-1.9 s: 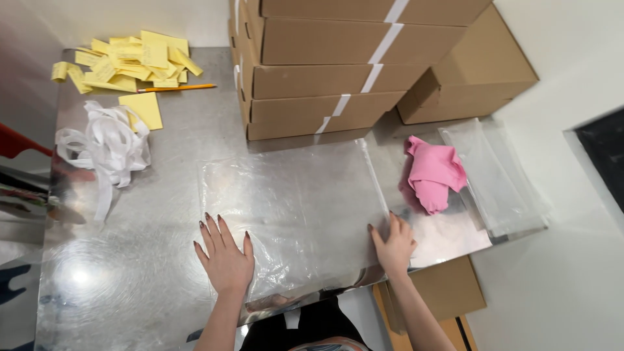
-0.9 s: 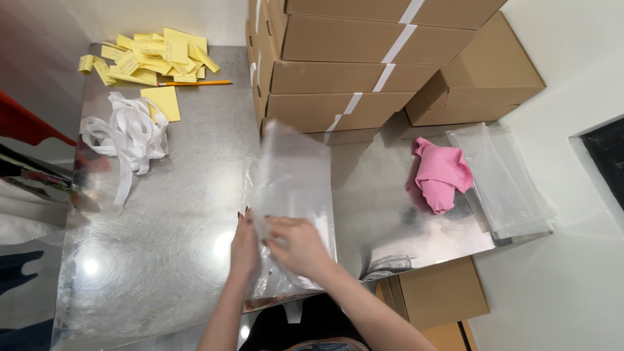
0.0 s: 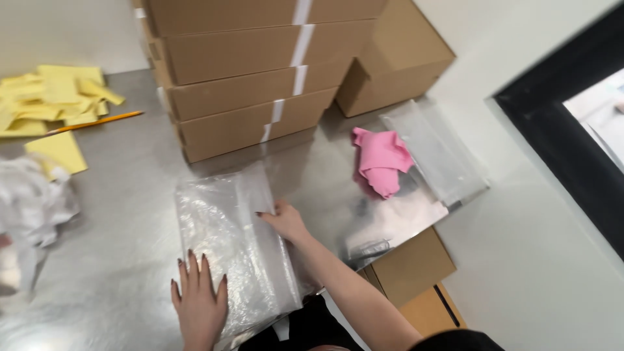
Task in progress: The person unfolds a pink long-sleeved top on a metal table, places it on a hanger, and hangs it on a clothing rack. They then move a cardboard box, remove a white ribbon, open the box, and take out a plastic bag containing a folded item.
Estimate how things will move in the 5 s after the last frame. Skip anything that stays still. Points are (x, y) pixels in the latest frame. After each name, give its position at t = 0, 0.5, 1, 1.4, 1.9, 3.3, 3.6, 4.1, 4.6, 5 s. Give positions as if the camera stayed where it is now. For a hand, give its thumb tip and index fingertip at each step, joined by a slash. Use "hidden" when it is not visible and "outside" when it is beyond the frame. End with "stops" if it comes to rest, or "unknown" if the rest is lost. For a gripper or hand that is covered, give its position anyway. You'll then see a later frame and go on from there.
clear plastic bag: (237, 252) (369, 194) (437, 152) stops
pink long-sleeved top: (382, 161) (382, 161) (382, 161) (382, 161) (379, 163) (327, 184) (320, 189) (256, 225) stops
left hand: (223, 279)/(204, 257) (273, 229)/(265, 213) (316, 200)/(307, 181) (315, 199)/(306, 181) (314, 200)/(306, 182) (297, 217)/(287, 198) (291, 213)/(293, 197) (173, 286)/(173, 266) (241, 237)/(223, 217) (229, 242)/(211, 224)
right hand: (260, 214)/(270, 209) (403, 193)/(397, 192) (432, 169)/(431, 167) (432, 143)/(417, 152) (388, 155)/(392, 161) (344, 188)/(351, 167) (346, 203)/(350, 176) (349, 195)/(345, 179) (312, 213)/(314, 194) (369, 204)/(375, 198)

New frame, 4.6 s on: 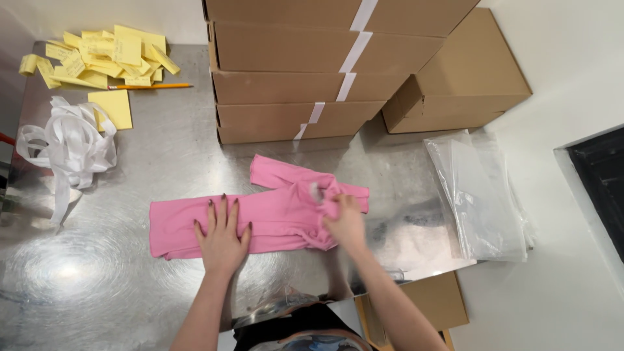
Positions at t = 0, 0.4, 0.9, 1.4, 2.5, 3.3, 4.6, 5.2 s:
pink long-sleeved top: (265, 216) (270, 216) (266, 215) (269, 208) (270, 211) (262, 212) (300, 209) (300, 219)
left hand: (248, 225)/(237, 201) (236, 227)/(224, 204) (229, 226)/(212, 203) (223, 225)/(202, 205) (230, 227)/(204, 206) (216, 173)/(221, 174) (264, 216)/(244, 213) (237, 248)/(238, 260)
right hand: (325, 220)/(333, 201) (388, 227)/(397, 222) (366, 188)/(371, 186) (403, 212)/(418, 212) (368, 240)/(387, 247) (341, 225)/(358, 209) (380, 218)/(382, 215) (359, 245)/(357, 247)

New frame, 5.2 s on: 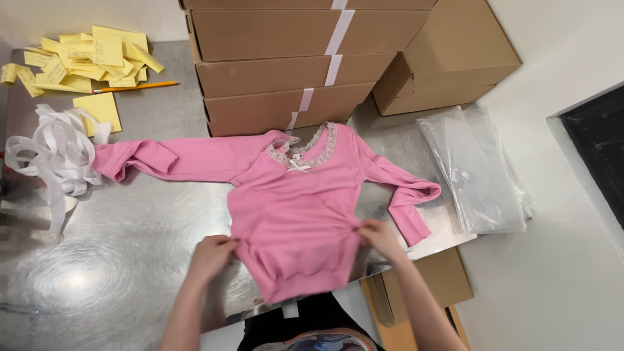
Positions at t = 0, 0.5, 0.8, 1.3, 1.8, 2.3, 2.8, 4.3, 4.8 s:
pink long-sleeved top: (297, 210) (304, 217) (301, 236) (309, 231) (319, 225) (316, 226) (324, 225) (332, 331) outside
left hand: (236, 243)/(238, 254) (264, 263)/(256, 277) (241, 286)/(234, 298) (247, 192)/(235, 174) (285, 162)/(278, 148) (294, 170)/(286, 164) (300, 179)/(301, 173) (233, 298)/(233, 290) outside
right hand: (358, 231)/(356, 233) (351, 241)/(364, 252) (381, 270)/(380, 275) (354, 193)/(362, 174) (358, 164)/(364, 143) (358, 166)/(364, 163) (390, 169)/(398, 165) (461, 283)/(469, 296) outside

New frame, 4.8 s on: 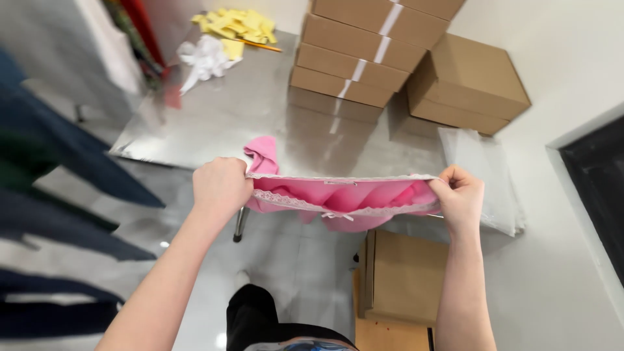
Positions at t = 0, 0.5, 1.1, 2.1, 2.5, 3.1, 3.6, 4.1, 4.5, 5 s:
pink long-sleeved top: (336, 203) (233, 297) outside outside outside outside outside outside outside outside
silver wire hanger: hidden hidden outside outside outside outside outside (137, 277) (172, 251) (114, 288)
left hand: (244, 179)/(239, 186) (81, 293)/(83, 298) outside outside outside outside outside outside outside outside
right hand: (434, 184)/(437, 192) (325, 206)/(327, 213) (137, 217)/(136, 225) outside outside outside (56, 262)/(38, 262) (206, 276)/(194, 282) (242, 245)/(231, 250) (192, 272)/(177, 274)

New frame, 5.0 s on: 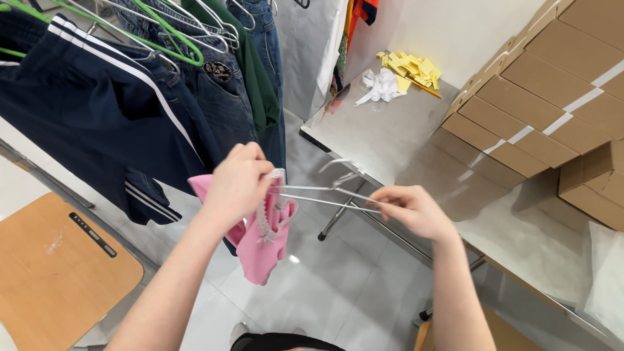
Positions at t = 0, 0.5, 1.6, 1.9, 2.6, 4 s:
pink long-sleeved top: (261, 234) (255, 231) (239, 215) (228, 231) (223, 234) (245, 223)
silver wire hanger: (327, 195) (288, 196) (263, 167) (260, 170) (237, 176) (247, 192)
left hand: (269, 174)/(267, 181) (302, 187)/(294, 195) (265, 155)/(259, 164) (260, 160)/(254, 170) (237, 169)/(234, 175) (245, 188)/(244, 191)
right hand: (379, 207)/(368, 204) (344, 207)/(337, 206) (302, 221)/(311, 202) (280, 199)/(293, 192) (284, 213)/(283, 219) (298, 191)/(307, 200)

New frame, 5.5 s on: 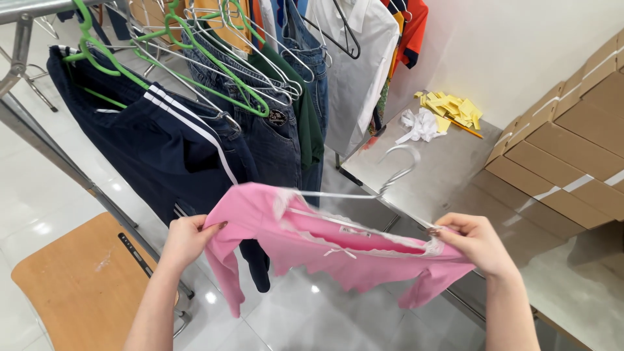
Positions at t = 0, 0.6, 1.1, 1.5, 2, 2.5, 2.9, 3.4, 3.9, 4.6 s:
pink long-sleeved top: (331, 253) (384, 231) (328, 194) (251, 145) (230, 143) (234, 124) hidden hidden hidden hidden
silver wire hanger: (371, 207) (428, 177) (311, 134) (227, 62) (176, 74) hidden hidden hidden hidden hidden
left hand: (220, 230)/(218, 232) (228, 132)/(233, 120) (218, 137)/(216, 124) (217, 156)/(212, 133) (214, 149)/(209, 133) (329, 158)/(330, 155) (448, 212)/(441, 200) (595, 181)/(587, 157) outside outside
right hand: (436, 234)/(431, 234) (496, 213)/(491, 214) (378, 162)/(373, 158) (271, 76)/(273, 74) (211, 75)/(215, 81) (328, 131)/(336, 118) (525, 215)/(536, 205) outside outside outside

